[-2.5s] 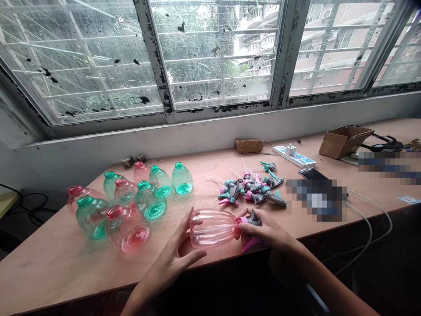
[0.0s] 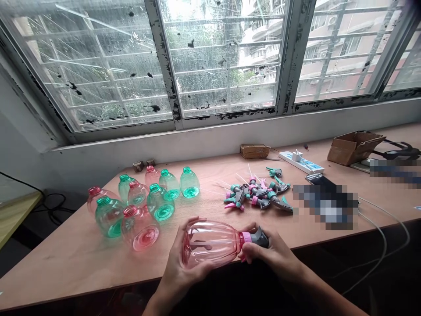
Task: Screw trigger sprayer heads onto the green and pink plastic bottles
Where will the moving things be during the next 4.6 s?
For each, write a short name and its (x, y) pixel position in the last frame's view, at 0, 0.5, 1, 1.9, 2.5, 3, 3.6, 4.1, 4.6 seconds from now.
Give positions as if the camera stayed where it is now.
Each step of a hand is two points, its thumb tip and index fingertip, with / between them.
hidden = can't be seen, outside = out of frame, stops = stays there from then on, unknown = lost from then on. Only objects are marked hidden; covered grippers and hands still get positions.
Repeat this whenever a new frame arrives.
pink spray bottle with pink and grey trigger head: (214, 243) (206, 239) (257, 148) (268, 154) stops
green plastic bottle: (189, 184) (189, 184) (189, 184) (189, 184) (193, 196) (197, 207) (215, 239) (198, 224) (214, 231)
teal and grey trigger sprayer head: (274, 172) (274, 172) (274, 172) (274, 172) (279, 169) (286, 165) (264, 213) (260, 218) (245, 225)
left hand: (213, 260)/(199, 220) (209, 254)/(195, 212) (216, 253)/(218, 226) (215, 244)/(214, 217) (204, 178)/(190, 157) (204, 217)/(188, 195) (208, 259)/(204, 220) (194, 238)/(190, 210) (207, 251)/(208, 217)
right hand: (242, 248)/(243, 241) (252, 233)/(247, 229) (267, 126)/(271, 126) (267, 143)/(276, 140) unknown

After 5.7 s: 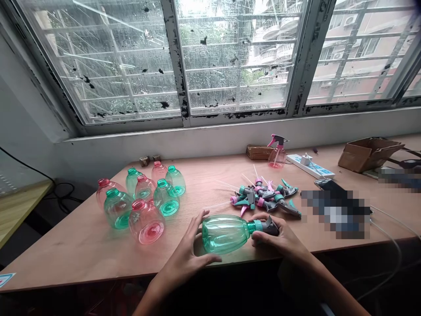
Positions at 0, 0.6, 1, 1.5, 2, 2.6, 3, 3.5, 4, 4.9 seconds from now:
left hand: (220, 258)/(207, 210) (218, 259)/(211, 218) (218, 256)/(208, 213) (220, 257)/(209, 212) (217, 254)/(212, 215) (221, 255)/(209, 211) stops
right hand: (253, 234)/(250, 223) (257, 234)/(259, 229) (253, 230)/(253, 231) (253, 232)/(253, 229) (252, 234)/(250, 227) (254, 233)/(253, 225) stops

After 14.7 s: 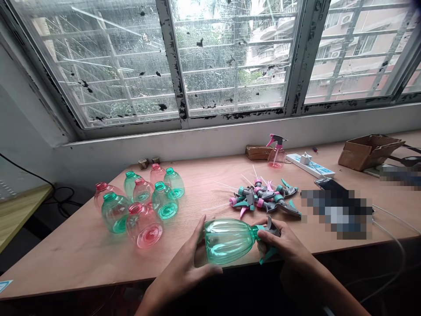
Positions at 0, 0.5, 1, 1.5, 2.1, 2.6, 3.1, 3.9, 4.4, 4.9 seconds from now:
left hand: (219, 270)/(205, 214) (217, 269)/(203, 213) (217, 266)/(206, 214) (217, 268)/(205, 214) (216, 268)/(206, 215) (215, 266)/(206, 215) (214, 261)/(203, 213) stops
right hand: (256, 231)/(255, 231) (255, 233)/(254, 231) (254, 235)/(253, 234) (254, 235)/(253, 231) (253, 234)/(252, 230) (254, 234)/(252, 231) (254, 238)/(251, 229) (253, 240)/(252, 231) (253, 239)/(253, 233) (254, 236)/(255, 236)

